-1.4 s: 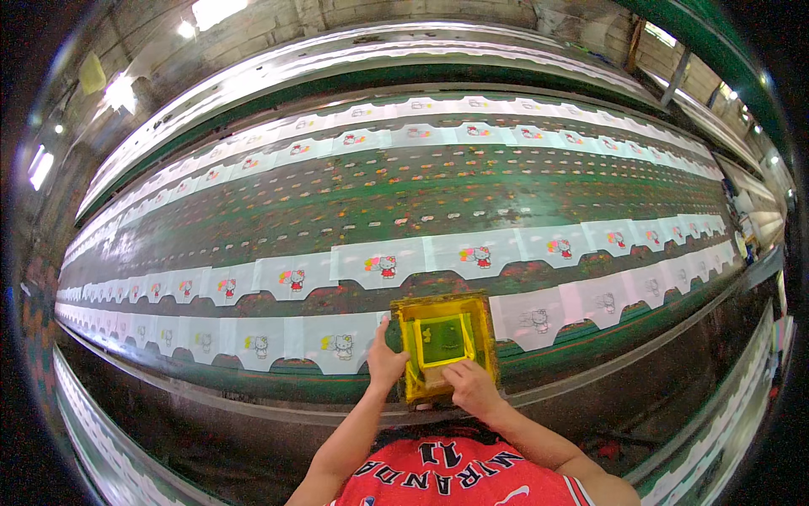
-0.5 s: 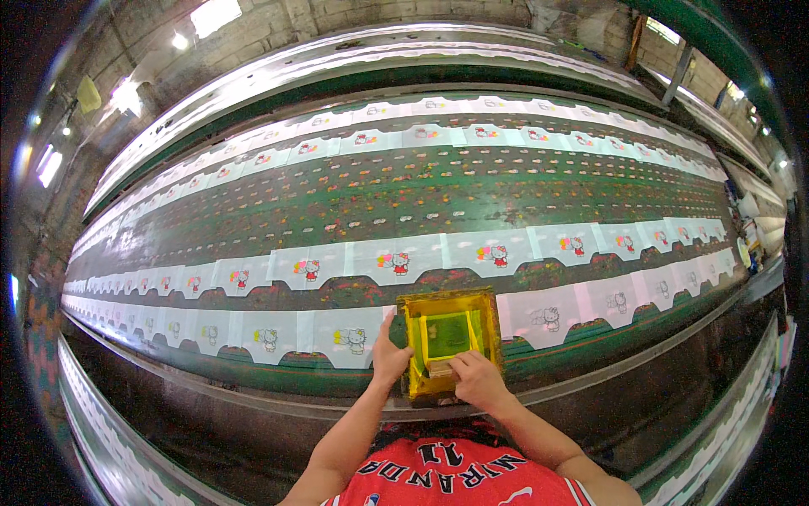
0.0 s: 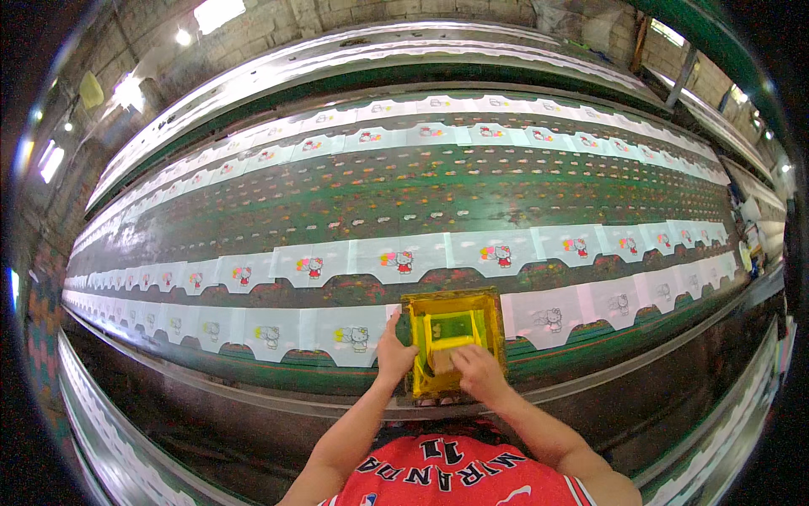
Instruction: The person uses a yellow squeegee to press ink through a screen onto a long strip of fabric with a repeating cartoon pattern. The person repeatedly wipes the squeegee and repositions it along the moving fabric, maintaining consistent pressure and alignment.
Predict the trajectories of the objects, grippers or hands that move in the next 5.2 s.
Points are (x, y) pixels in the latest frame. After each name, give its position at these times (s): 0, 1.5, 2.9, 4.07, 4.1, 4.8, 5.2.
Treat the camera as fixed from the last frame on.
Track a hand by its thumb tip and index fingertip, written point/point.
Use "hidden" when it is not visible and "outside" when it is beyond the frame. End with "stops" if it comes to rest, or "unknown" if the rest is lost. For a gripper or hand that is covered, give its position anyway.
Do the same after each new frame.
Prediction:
yellow-inked screen printing frame: (454, 344) (542, 331) (544, 331) (600, 318) (604, 318) (610, 315) (610, 316)
small wooden-handled squeegee: (450, 358) (546, 351) (539, 311) (607, 336) (611, 336) (623, 343) (609, 292)
left hand: (414, 345)/(395, 311) (508, 336)/(488, 303) (505, 321)/(491, 303) (571, 325)/(553, 296) (578, 324)/(560, 296) (588, 316)/(570, 291) (587, 318)/(571, 291)
right hand: (464, 369)/(456, 358) (559, 356)/(553, 347) (551, 319)/(549, 313) (614, 345)/(611, 334) (620, 343)/(616, 333) (632, 348)/(628, 338) (617, 297)/(615, 291)

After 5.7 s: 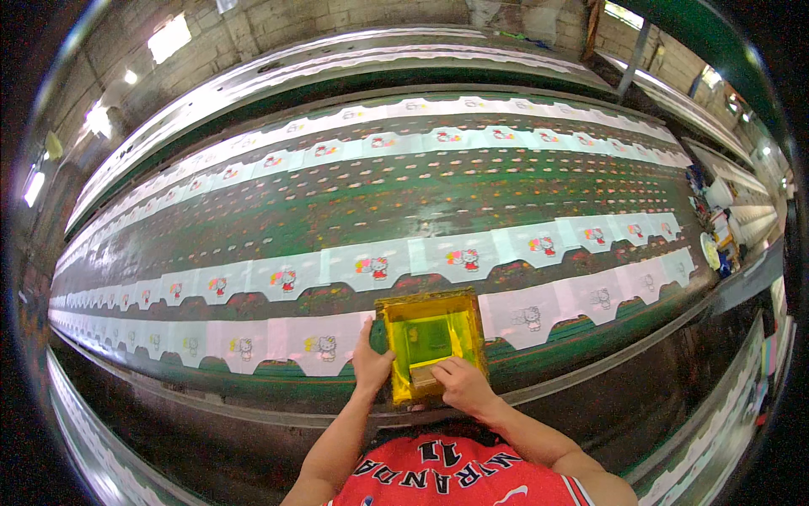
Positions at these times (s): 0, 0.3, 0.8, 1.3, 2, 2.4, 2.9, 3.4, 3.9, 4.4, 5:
yellow-inked screen printing frame: (431, 347) (492, 332) (520, 329) (522, 330) (522, 328) (569, 313) (591, 309) (592, 309) (592, 311) (601, 304) (640, 292)
small wooden-handled squeegee: (427, 372) (491, 356) (528, 353) (529, 361) (526, 352) (578, 336) (601, 327) (604, 333) (588, 281) (612, 326) (650, 307)
left hand: (394, 349)/(369, 318) (453, 339)/(429, 306) (486, 332)/(462, 302) (488, 334)/(464, 305) (488, 334)/(464, 304) (541, 321)/(520, 292) (567, 314)/(548, 287) (566, 314)/(549, 287) (567, 315)/(548, 289) (580, 310)/(561, 284) (623, 295)/(608, 271)
right hand: (445, 383)/(437, 372) (506, 366)/(501, 355) (539, 356)/(534, 345) (543, 370)/(534, 357) (540, 362)/(535, 351) (589, 338)/(584, 325) (610, 332)/(605, 322) (614, 338)/(608, 327) (598, 282)/(593, 275) (622, 331)/(618, 320) (657, 308)/(653, 301)

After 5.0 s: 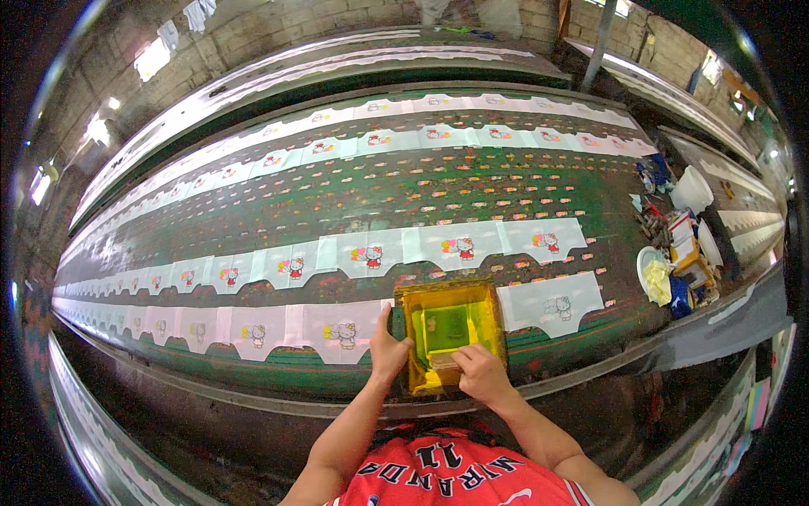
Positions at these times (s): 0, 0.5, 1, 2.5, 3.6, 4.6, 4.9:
yellow-inked screen printing frame: (451, 338) (453, 338) (451, 339) (554, 320) (552, 320) (559, 320) (554, 308)
small wooden-handled squeegee: (449, 364) (453, 368) (440, 309) (562, 341) (566, 351) (568, 356) (572, 347)
left hand: (408, 338)/(386, 304) (411, 338)/(389, 305) (413, 338)/(392, 306) (521, 322)/(498, 290) (518, 324)/(498, 292) (524, 322)/(503, 290) (516, 329)/(487, 303)
right hand: (465, 368)/(456, 356) (466, 374)/(461, 362) (457, 311)/(449, 303) (577, 346)/(569, 336) (578, 357)/(571, 346) (574, 367)/(577, 348) (603, 310)/(606, 296)

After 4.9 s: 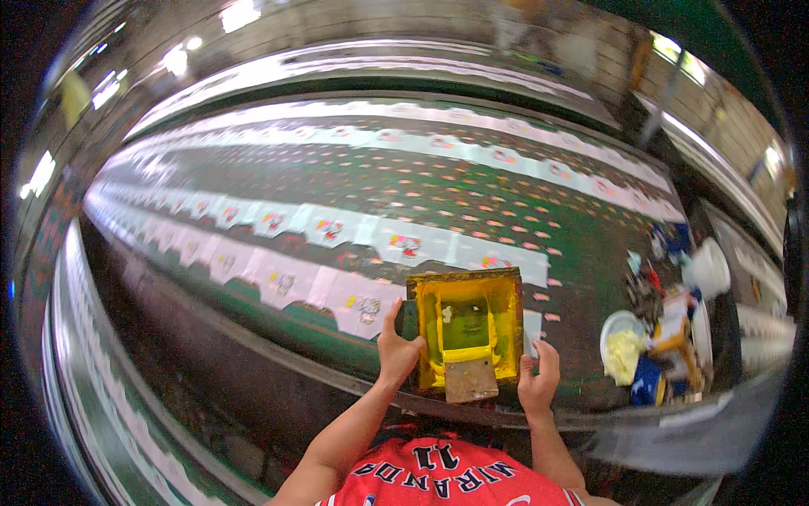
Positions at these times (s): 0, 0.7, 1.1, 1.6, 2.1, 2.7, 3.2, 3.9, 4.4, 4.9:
yellow-inked screen printing frame: (465, 330) (315, 432) outside outside outside outside outside outside outside outside
small wooden-handled squeegee: (470, 379) (375, 441) outside outside outside outside outside outside outside outside
left hand: (420, 336)/(398, 298) (308, 474)/(265, 474) outside outside outside outside outside outside outside outside
right hand: (523, 355)/(536, 343) (364, 391)/(360, 378) (291, 479)/(281, 470) outside outside outside outside outside outside outside

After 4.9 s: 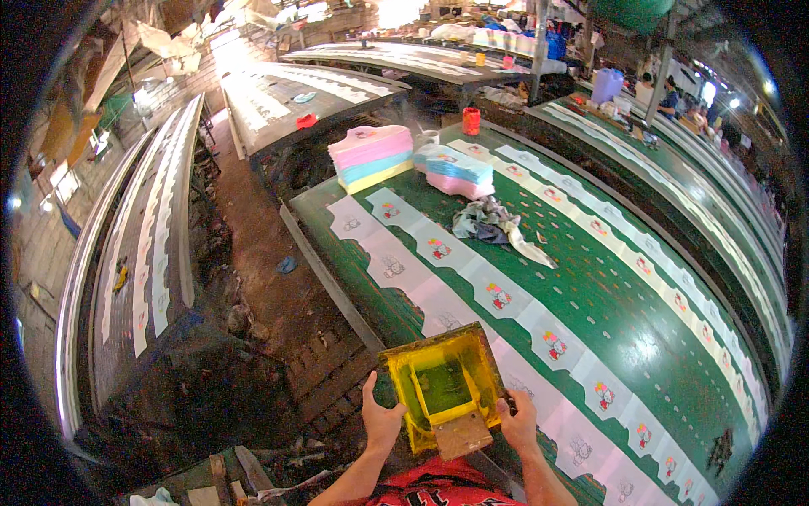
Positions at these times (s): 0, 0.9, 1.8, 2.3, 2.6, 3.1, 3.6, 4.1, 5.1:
yellow-inked screen printing frame: (444, 386) (431, 313) (378, 246) (395, 202) (401, 180) (362, 236) (357, 241) (358, 243) (357, 248)
small wooden-handled squeegee: (461, 434) (426, 364) (361, 282) (371, 227) (373, 204) (339, 257) stops
left hand: (403, 404)/(374, 373) (388, 312)/(379, 276) (352, 239)/(356, 211) (376, 190)/(385, 167) (383, 165)/(390, 141) (348, 220)/(360, 201) (345, 225)/(357, 207) (346, 226)/(358, 208) (345, 231)/(357, 213)
right hand: (498, 401)/(506, 392) (470, 347)/(480, 344) (396, 275)/(408, 282) (400, 231)/(417, 235) (401, 212)/(423, 221) (353, 258)/(372, 270) (349, 263)/(369, 276) (354, 267)/(372, 280) (330, 253)/(336, 244)

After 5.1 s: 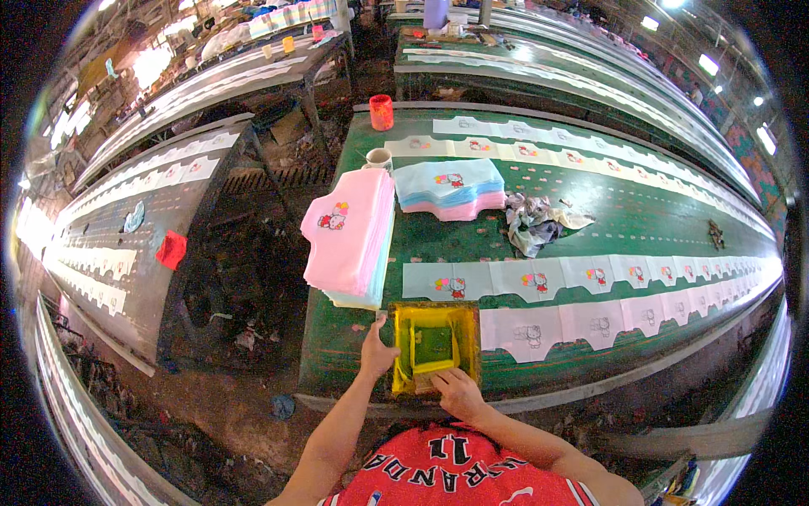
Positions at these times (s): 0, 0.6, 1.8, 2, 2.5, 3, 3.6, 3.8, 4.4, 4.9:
yellow-inked screen printing frame: (435, 348) (433, 343) (516, 337) (516, 339) (517, 340) (516, 341) (514, 339) (514, 338) (536, 333) (573, 330)
small wooden-handled squeegee: (434, 381) (428, 350) (513, 362) (513, 363) (515, 367) (508, 319) (509, 364) (507, 365) (528, 361) (566, 355)
left hand: (396, 345)/(381, 314) (396, 344)/(380, 312) (483, 340)/(470, 310) (482, 341)/(469, 311) (486, 340)/(471, 311) (484, 341)/(470, 312) (480, 342)/(466, 313) (479, 342)/(466, 311) (503, 335)/(490, 305) (544, 335)/(533, 305)
right hand: (441, 384)/(435, 371) (440, 355)/(434, 345) (528, 372)/(523, 359) (529, 374)/(525, 359) (533, 377)/(528, 363) (524, 324)/(520, 317) (527, 374)/(522, 361) (526, 374)/(522, 361) (550, 369)/(546, 358) (584, 363)/(580, 354)

